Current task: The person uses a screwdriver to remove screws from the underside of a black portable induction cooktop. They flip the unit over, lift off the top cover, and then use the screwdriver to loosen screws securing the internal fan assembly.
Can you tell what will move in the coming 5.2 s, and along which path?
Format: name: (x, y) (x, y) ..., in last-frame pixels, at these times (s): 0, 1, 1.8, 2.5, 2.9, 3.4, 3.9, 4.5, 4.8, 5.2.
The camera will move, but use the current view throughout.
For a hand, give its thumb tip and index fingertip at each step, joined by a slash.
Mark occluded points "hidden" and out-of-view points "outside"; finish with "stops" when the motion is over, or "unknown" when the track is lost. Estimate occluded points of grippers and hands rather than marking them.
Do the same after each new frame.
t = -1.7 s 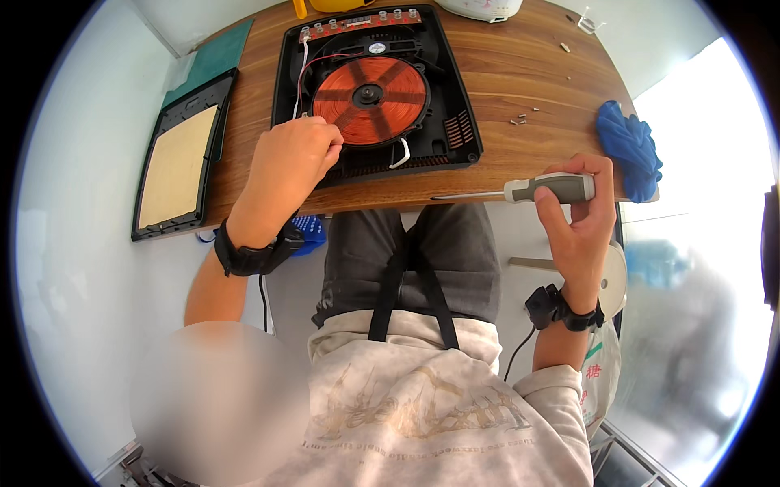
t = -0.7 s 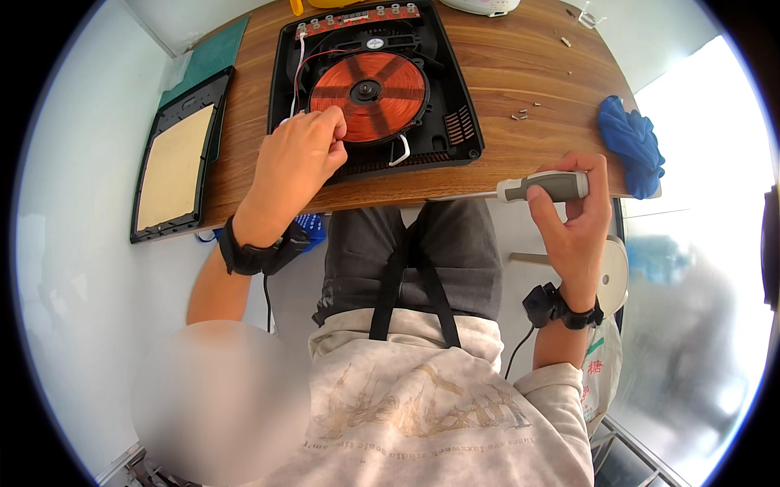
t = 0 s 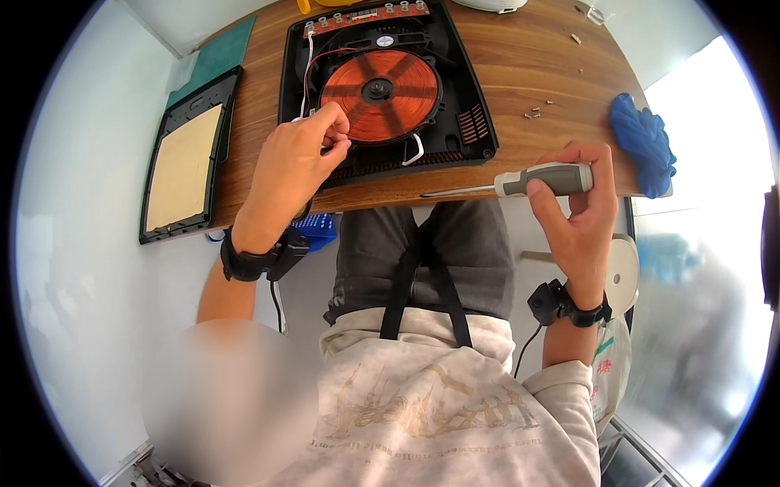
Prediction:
gray and white screwdriver: (509, 184) (508, 191) (506, 194) (502, 170) (422, 124) (412, 107) (401, 97) (346, 79) (336, 77) (346, 74)
right hand: (533, 182)/(559, 157) (530, 189)/(554, 166) (528, 191)/(553, 168) (527, 167)/(554, 146) (442, 117)/(472, 89) (434, 96)/(455, 65) (420, 89)/(430, 49) (326, 83)/(338, 19) (332, 79)/(344, 10) (331, 57)/outside

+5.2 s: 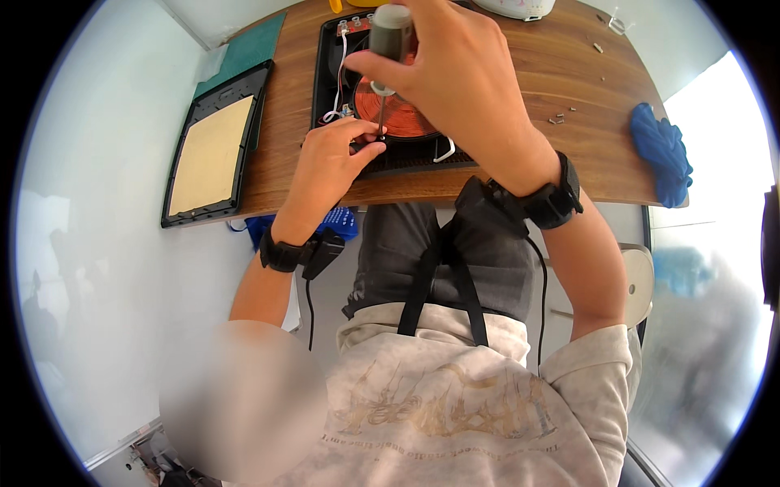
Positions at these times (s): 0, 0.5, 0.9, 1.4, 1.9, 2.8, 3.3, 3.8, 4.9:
gray and white screwdriver: (385, 71) (425, 67) (427, 63) (413, 63) (377, 68) (481, 108) (484, 111) (488, 114) (489, 120)
right hand: (371, 53)/outside (425, 33)/(454, 10) (426, 30)/(459, 8) (417, 34)/outside (379, 64)/(364, 3) (510, 105)/(520, 43) (510, 117)/(520, 67) (514, 120)/(527, 72) (513, 126)/(529, 79)

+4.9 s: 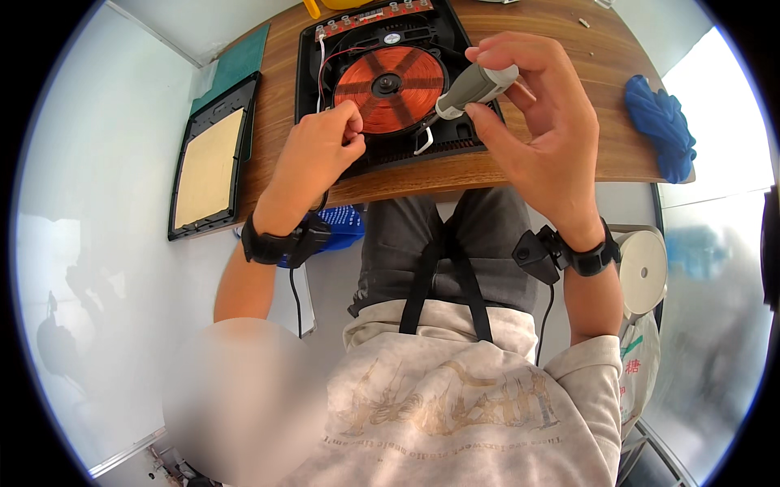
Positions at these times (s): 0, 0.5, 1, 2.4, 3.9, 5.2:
gray and white screwdriver: (451, 105) (416, 94) (392, 101) (351, 92) (363, 91) (407, 82)
right hand: (480, 108)/(484, 55) (446, 91)/(437, 40) (424, 95)/(404, 54) (355, 80)/(335, 24) (380, 78)/(358, 38) (442, 72)/(429, 10)

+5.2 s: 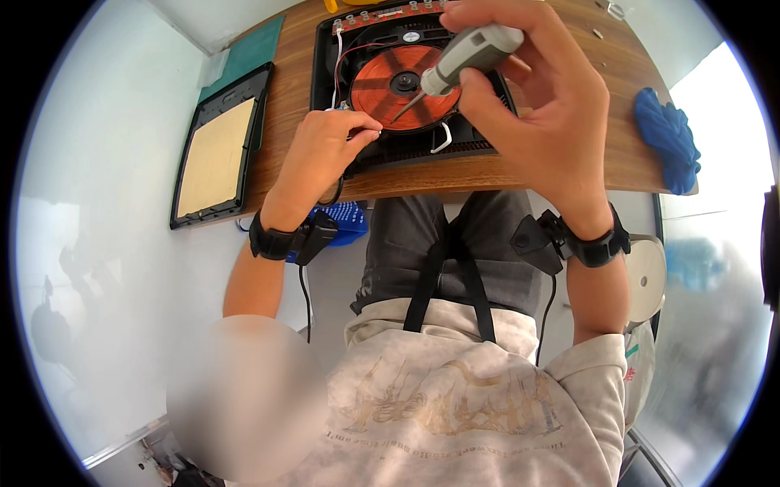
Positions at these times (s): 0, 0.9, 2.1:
gray and white screwdriver: (438, 80) (490, 100) (510, 111)
right hand: (471, 73)/(464, 12) (525, 97)/(525, 46) (543, 113)/(546, 65)

